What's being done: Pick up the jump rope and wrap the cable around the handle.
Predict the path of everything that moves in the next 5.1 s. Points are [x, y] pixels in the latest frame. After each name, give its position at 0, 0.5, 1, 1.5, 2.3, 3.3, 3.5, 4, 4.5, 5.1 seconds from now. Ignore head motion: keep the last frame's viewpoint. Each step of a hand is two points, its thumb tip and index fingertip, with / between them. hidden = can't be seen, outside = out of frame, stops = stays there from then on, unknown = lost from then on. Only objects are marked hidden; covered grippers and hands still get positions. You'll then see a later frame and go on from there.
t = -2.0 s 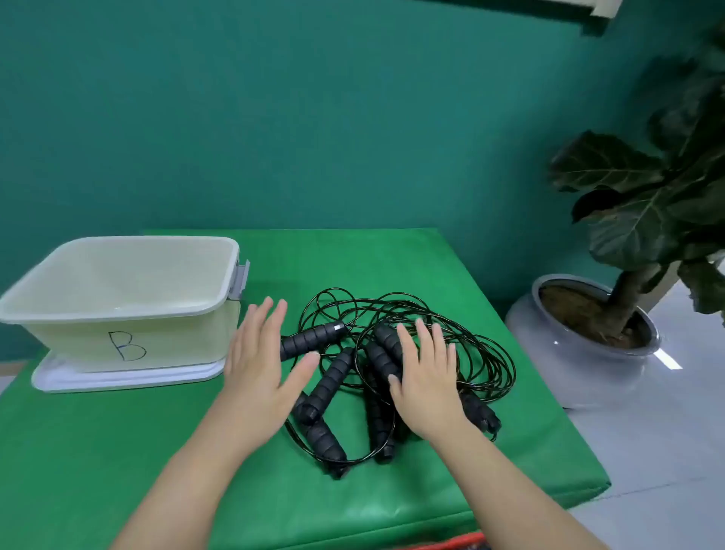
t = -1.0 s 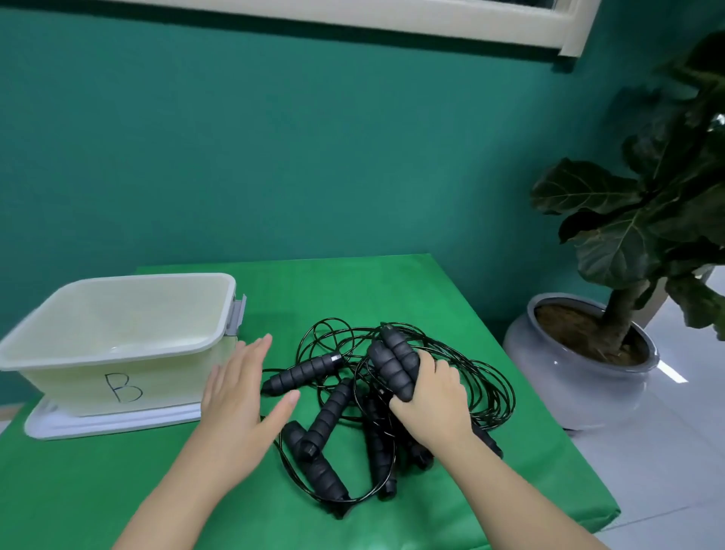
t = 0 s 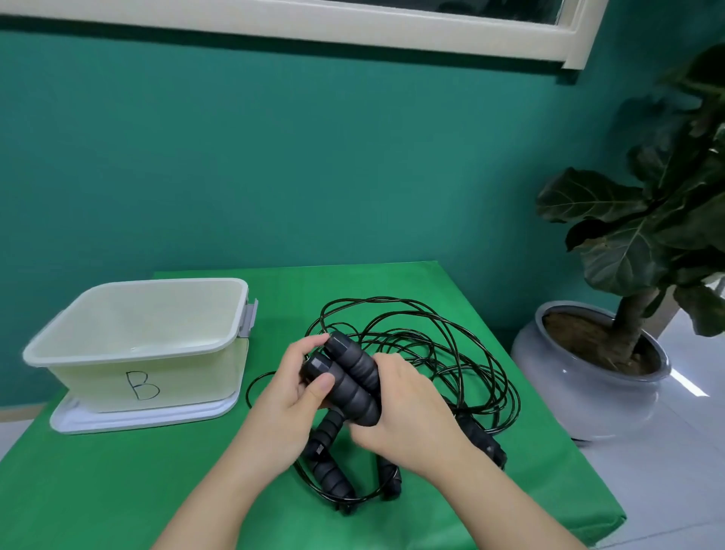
black jump rope with foam handles: [349, 380] [361, 395] [382, 373] [431, 352] [408, 388] [416, 372] [387, 390] [355, 416] [346, 414] [366, 376]
left hand: [336, 374]/[341, 339] [360, 422]/[349, 348] [357, 398]/[334, 346] [259, 350]/[263, 356] [315, 455]/[313, 459] [292, 402]/[305, 399] [316, 394]/[319, 376] [341, 399]/[335, 385] [318, 396]/[318, 389] [275, 379]/[298, 380]
right hand: [347, 418]/[363, 377] [381, 429]/[368, 372] [405, 405]/[393, 348] [436, 391]/[442, 365] [418, 424]/[419, 394] [413, 413]/[424, 385] [398, 430]/[402, 395] [369, 454]/[353, 380] [372, 437]/[363, 390] [364, 416]/[368, 406]

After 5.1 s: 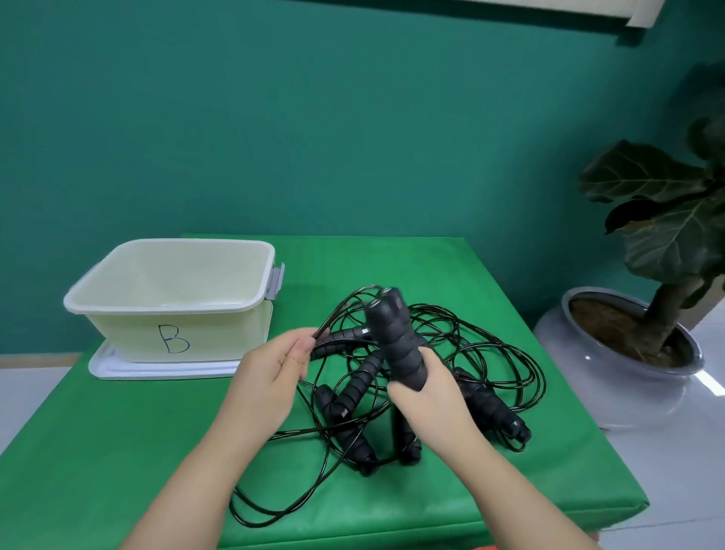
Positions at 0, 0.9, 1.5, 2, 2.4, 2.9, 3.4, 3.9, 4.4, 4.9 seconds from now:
black jump rope with foam handles: [398, 342] [400, 327] [429, 315] [442, 310] [387, 362] [348, 432] [370, 350] [378, 348] [362, 452] outside
left hand: [307, 338]/[330, 342] [373, 396]/[376, 385] [311, 363]/[281, 398] [278, 337]/[280, 360] [284, 309]/[286, 339] [319, 320]/[326, 347] [383, 351]/[348, 409] [363, 442]/[393, 452] outside outside
right hand: [393, 382]/[398, 373] [359, 363]/[369, 357] [384, 351]/[390, 341] [402, 345]/[403, 335] [391, 386]/[375, 357] [387, 446]/[374, 388] [382, 370]/[397, 341] [392, 375]/[414, 349] [369, 471]/[410, 455] outside

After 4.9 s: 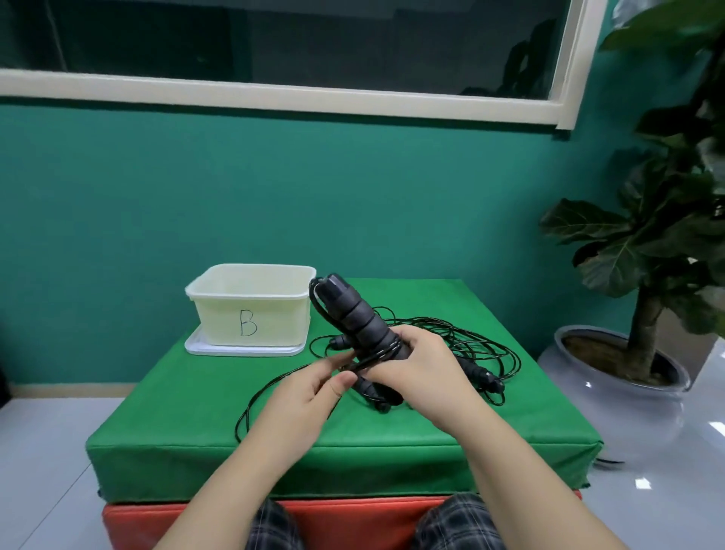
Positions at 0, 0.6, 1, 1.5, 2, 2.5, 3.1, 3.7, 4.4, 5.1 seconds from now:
black jump rope with foam handles: [367, 335] [364, 345] [360, 349] [379, 335] [369, 349] [366, 343] [384, 331] [378, 337] [371, 335] [410, 332]
left hand: [359, 367]/[369, 361] [352, 363]/[365, 388] [355, 365]/[364, 379] [353, 373]/[372, 358] [358, 351]/[362, 385] [348, 365]/[354, 347] [361, 377]/[378, 339] [358, 348]/[373, 359] [353, 364]/[370, 362] [390, 383]/[411, 391]
right hand: [359, 371]/[362, 350] [363, 360]/[382, 333] [366, 362]/[374, 339] [380, 363]/[386, 326] [389, 362]/[381, 341] [391, 351]/[379, 326] [378, 358]/[398, 304] [392, 349]/[392, 310] [394, 352]/[383, 310] [410, 363]/[413, 316]

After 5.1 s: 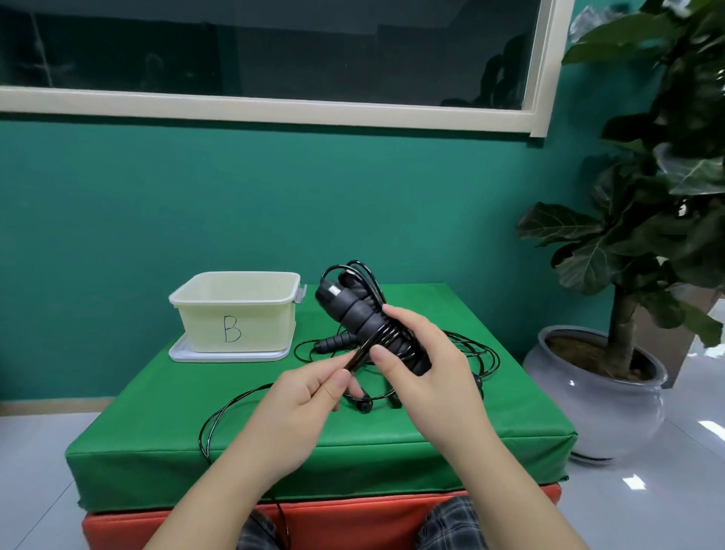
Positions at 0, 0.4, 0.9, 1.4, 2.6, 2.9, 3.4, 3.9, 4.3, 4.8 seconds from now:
black jump rope with foam handles: [372, 323] [373, 328] [363, 338] [352, 332] [351, 345] [349, 346] [343, 348] [353, 338] [362, 336] [353, 353]
left hand: [353, 371]/[374, 379] [334, 360]/[351, 360] [338, 358]/[354, 360] [339, 365]/[349, 352] [340, 341]/[350, 380] [341, 345]/[335, 382] [328, 351]/[336, 375] [329, 359]/[347, 363] [351, 370]/[367, 348] [332, 357]/[345, 356]
right hand: [371, 352]/[374, 308] [395, 328]/[381, 312] [395, 319]/[379, 299] [354, 359]/[367, 298] [369, 339]/[362, 327] [370, 331]/[360, 312] [359, 351]/[352, 316] [346, 358]/[370, 303] [342, 363]/[378, 301] [354, 357]/[361, 324]

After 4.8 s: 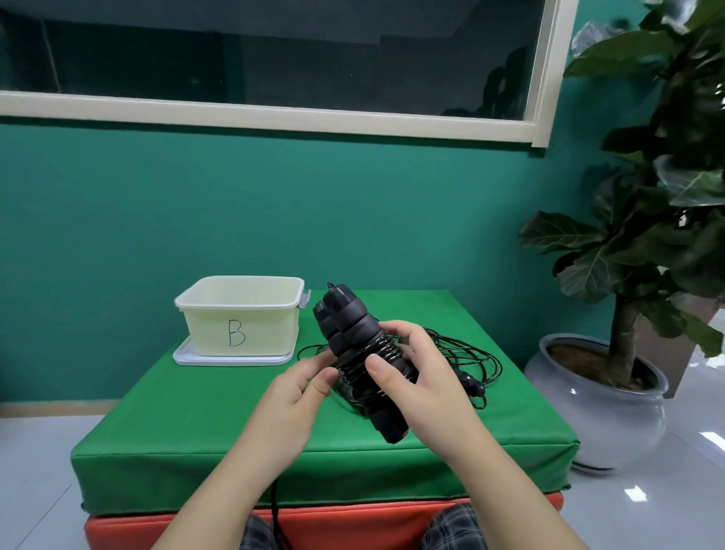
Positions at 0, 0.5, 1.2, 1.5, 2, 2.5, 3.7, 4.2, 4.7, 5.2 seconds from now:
left hand: [342, 362]/[354, 360] [341, 361]/[346, 371] [341, 370]/[350, 359] [340, 381]/[368, 352] [336, 359]/[351, 353] [338, 360]/[347, 350] [333, 356]/[348, 344] [337, 343]/[352, 360] [330, 353]/[342, 357] [342, 362]/[353, 346]
right hand: [364, 361]/[371, 329] [380, 337]/[366, 319] [338, 378]/[364, 317] [361, 363]/[366, 322] [372, 351]/[370, 323] [385, 336]/[358, 324] [368, 362]/[376, 308] [373, 352]/[367, 304] [345, 372]/[343, 311] [338, 374]/[358, 309]

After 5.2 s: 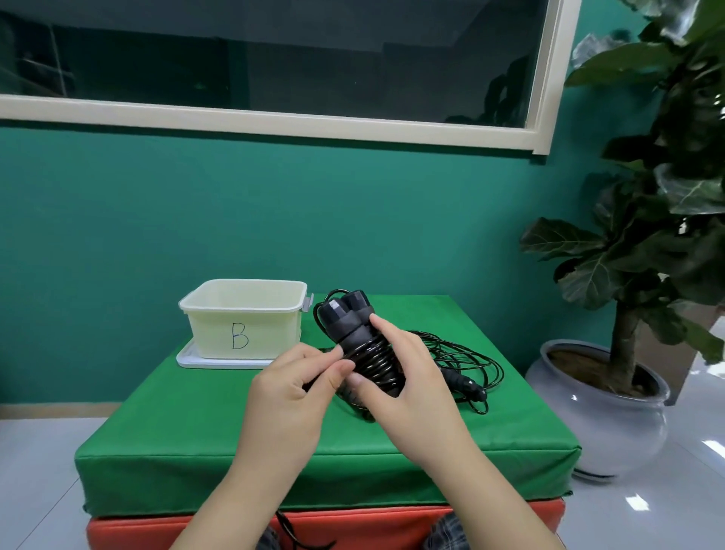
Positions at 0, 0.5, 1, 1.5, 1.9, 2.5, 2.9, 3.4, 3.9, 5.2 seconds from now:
black jump rope with foam handles: [365, 349] [369, 358] [360, 372] [361, 359] [370, 350] [376, 355] [370, 366] [360, 377] [364, 376] [375, 357]
left hand: [350, 364]/[361, 349] [344, 364]/[344, 360] [344, 341]/[348, 376] [340, 357]/[354, 364] [355, 369]/[360, 351] [341, 371]/[355, 377] [341, 367]/[358, 350] [336, 364]/[346, 396] [337, 359]/[334, 392] [343, 368]/[357, 350]
right hand: [345, 376]/[365, 313] [361, 368]/[365, 334] [371, 366]/[362, 322] [357, 377]/[353, 319] [351, 381]/[377, 307] [360, 376]/[371, 325] [368, 374]/[369, 330] [378, 371]/[369, 323] [372, 368]/[352, 328] [361, 384]/[386, 325]

